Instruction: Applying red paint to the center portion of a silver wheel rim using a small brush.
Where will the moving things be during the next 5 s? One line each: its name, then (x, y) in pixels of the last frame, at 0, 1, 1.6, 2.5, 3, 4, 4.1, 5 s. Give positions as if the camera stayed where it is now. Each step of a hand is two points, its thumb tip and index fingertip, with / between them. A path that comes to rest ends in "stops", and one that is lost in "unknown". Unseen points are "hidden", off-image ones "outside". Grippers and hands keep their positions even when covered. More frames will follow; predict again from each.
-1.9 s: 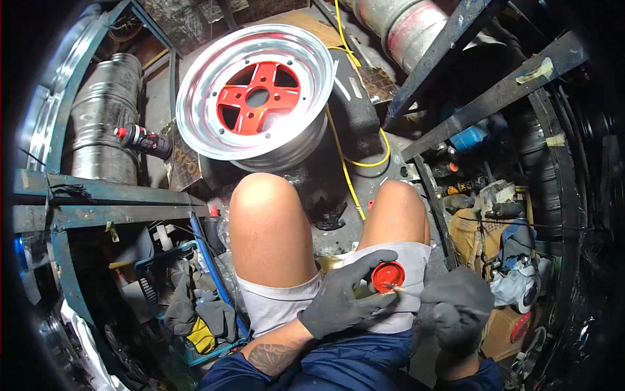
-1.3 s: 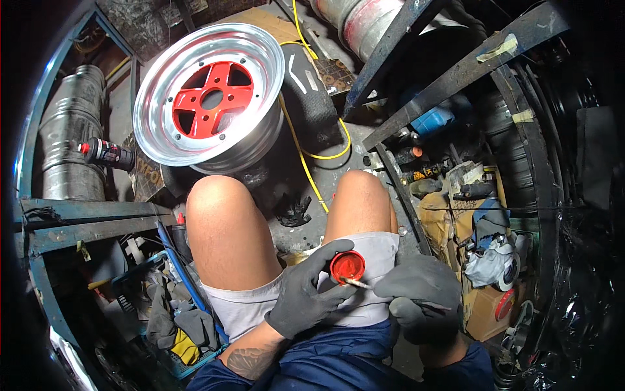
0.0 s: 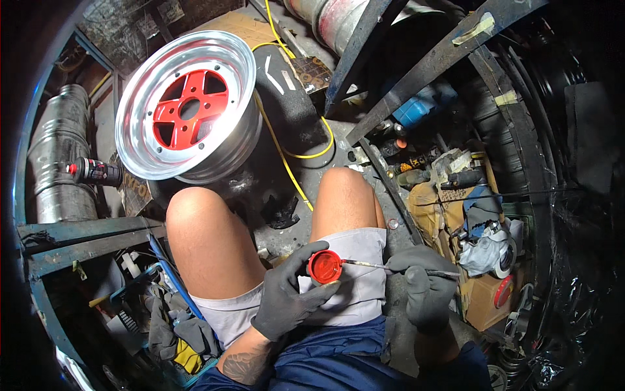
small red paint cup: (324, 267) (317, 262) (369, 205) (402, 203) (404, 205) (397, 199) (399, 200) (319, 189)
thin paintbrush: (393, 268) hidden hidden hidden hidden hidden hidden (426, 170)
clear plastic bottle with orange cap: (391, 148) (391, 148) (416, 171) (433, 219) (433, 225) (422, 233) (416, 224) hidden
left hand: (339, 287)/(325, 251) (331, 279)/(315, 244) (382, 222)/(369, 193) (405, 218)/(404, 191) (407, 219)/(408, 193) (403, 215)/(402, 190) (404, 213)/(400, 187) (332, 207)/(320, 174)
right hand: (405, 268)/(395, 264) (387, 171)/(405, 161) (413, 172)/(431, 165) (421, 225)/(427, 203) (425, 227)/(429, 205) (417, 232)/(419, 209) (418, 221)/(424, 199) (417, 154)/(406, 154)

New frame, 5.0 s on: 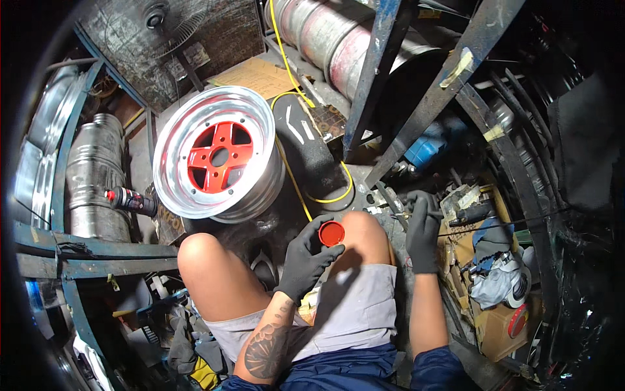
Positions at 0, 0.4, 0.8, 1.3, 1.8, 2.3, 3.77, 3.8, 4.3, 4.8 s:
small red paint cup: (331, 234) (328, 249) (329, 253) (342, 254) (340, 256) (326, 264) (283, 240) (282, 240) (287, 246) (291, 248)
thin paintbrush: (430, 211) (362, 254) (352, 261) (365, 263) (362, 272) (361, 271) (292, 241) (288, 241) (296, 240) (304, 243)
left hand: (342, 249)/(332, 220) (337, 262)/(328, 238) (336, 266)/(330, 242) (349, 267)/(344, 242) (348, 272)/(343, 247) (333, 279)/(328, 251) (293, 249)/(279, 227) (292, 249)/(279, 227) (295, 256)/(283, 232) (301, 256)/(289, 236)
right hand: (419, 198)/(412, 198) (354, 246)/(351, 249) (342, 253)/(344, 253) (353, 260)/(355, 257) (355, 270)/(352, 263) (352, 272)/(346, 265) (285, 242)/(283, 238) (283, 241)/(281, 237) (289, 246)/(285, 242) (301, 245)/(296, 241)

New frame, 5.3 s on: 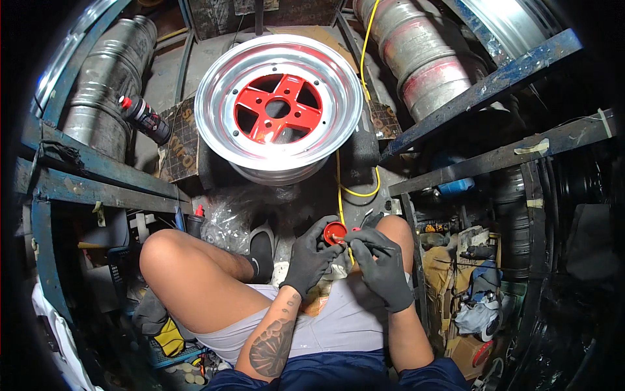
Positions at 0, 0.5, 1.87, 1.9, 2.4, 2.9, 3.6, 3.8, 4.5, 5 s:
small red paint cup: (335, 234) (336, 236) (341, 251) (341, 251) (343, 255) (346, 256) stops
thin paintbrush: (365, 244) (369, 247) (398, 259) (398, 260) (386, 270) (386, 267) (385, 271) (385, 271) (388, 276) (391, 272)
left hand: (344, 247)/(336, 220) (341, 250)/(336, 221) (349, 267)/(339, 234) (349, 267)/(339, 235) (353, 276)/(347, 239) (354, 275)/(349, 242) (353, 275)/(351, 243) (353, 274)/(350, 241) (354, 280)/(355, 246) (356, 279)/(353, 247)
right hand: (358, 243)/(352, 239) (359, 248)/(354, 242) (400, 259)/(394, 253) (401, 260)/(395, 254) (382, 276)/(379, 264) (379, 272)/(374, 261) (378, 275)/(374, 265) (382, 275)/(378, 268) (383, 280)/(379, 272) (390, 273)/(384, 268)

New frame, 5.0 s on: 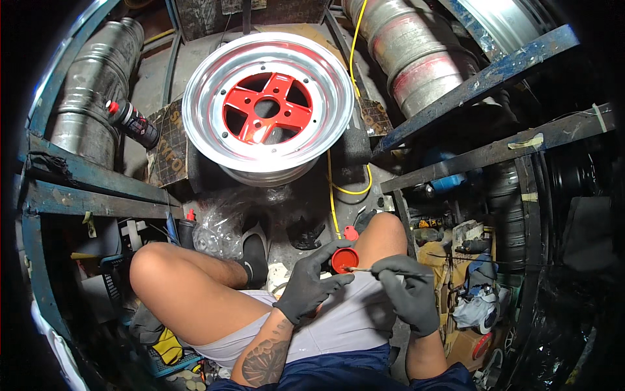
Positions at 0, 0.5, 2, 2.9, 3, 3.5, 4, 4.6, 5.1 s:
small red paint cup: (344, 260) (345, 263) (345, 262) (345, 268) (348, 270) (346, 268) (335, 253) (323, 234) (325, 211)
thin paintbrush: (389, 272) (400, 261) (391, 267) (389, 276) (391, 270) (386, 279) (383, 262) (379, 245) (385, 221)
left hand: (353, 280)/(348, 247) (355, 282)/(350, 244) (352, 280)/(348, 245) (355, 288)/(349, 254) (357, 290)/(352, 256) (356, 289)/(352, 256) (349, 270)/(339, 239) (337, 247)/(320, 218) (336, 219)/(320, 198)
right hand: (387, 272)/(381, 268) (404, 263)/(398, 258) (386, 270)/(378, 264) (380, 280)/(375, 272) (382, 277)/(378, 269) (385, 283)/(381, 276) (376, 268)/(370, 261) (380, 247)/(372, 241) (384, 220)/(378, 216)

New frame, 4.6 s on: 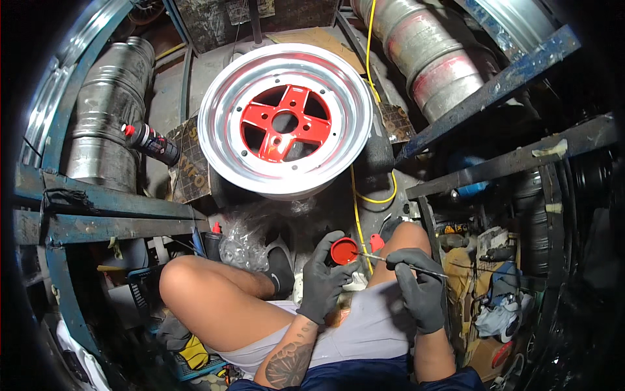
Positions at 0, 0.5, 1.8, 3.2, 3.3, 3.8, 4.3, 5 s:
small red paint cup: (345, 252) (347, 228) (391, 238) (414, 268) (416, 271) (411, 270) stops
thin paintbrush: (399, 265) (407, 239) (446, 255) (441, 288) (443, 287) (439, 282) stops
left hand: (358, 265)/(341, 235) (358, 236)/(342, 214) (401, 254)/(393, 224) (416, 281)/(419, 260) (419, 283)/(422, 260) (412, 282)/(415, 260) stops
right hand: (400, 267)/(393, 261) (406, 238)/(399, 234) (451, 255)/(440, 252) (443, 284)/(441, 278) (441, 284)/(440, 279) (437, 280)/(431, 279) stops

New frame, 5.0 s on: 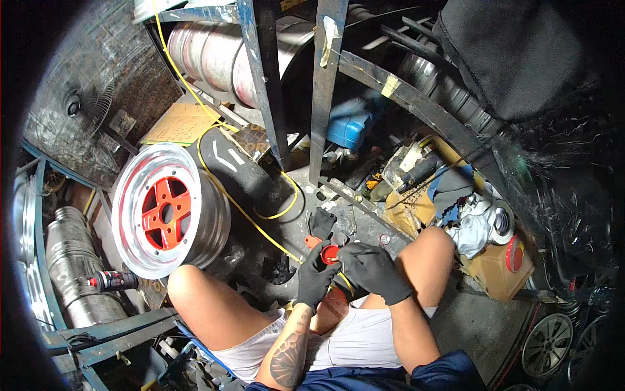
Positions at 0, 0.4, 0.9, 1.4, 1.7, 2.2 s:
small red paint cup: (331, 255) (329, 254) (313, 232) (296, 172) (293, 164) (293, 162)
thin paintbrush: (352, 255) (362, 247) (374, 239) (374, 231) stops
left hand: (340, 263)/(331, 243) (337, 264)/(328, 244) (325, 240)/(313, 225) (303, 179)/(294, 165) (300, 171)/(292, 155) (299, 170)/(291, 153)
right hand: (345, 256)/(343, 252) (362, 243)/(358, 245) (369, 235)/(364, 233) (372, 228)/(366, 227) stops

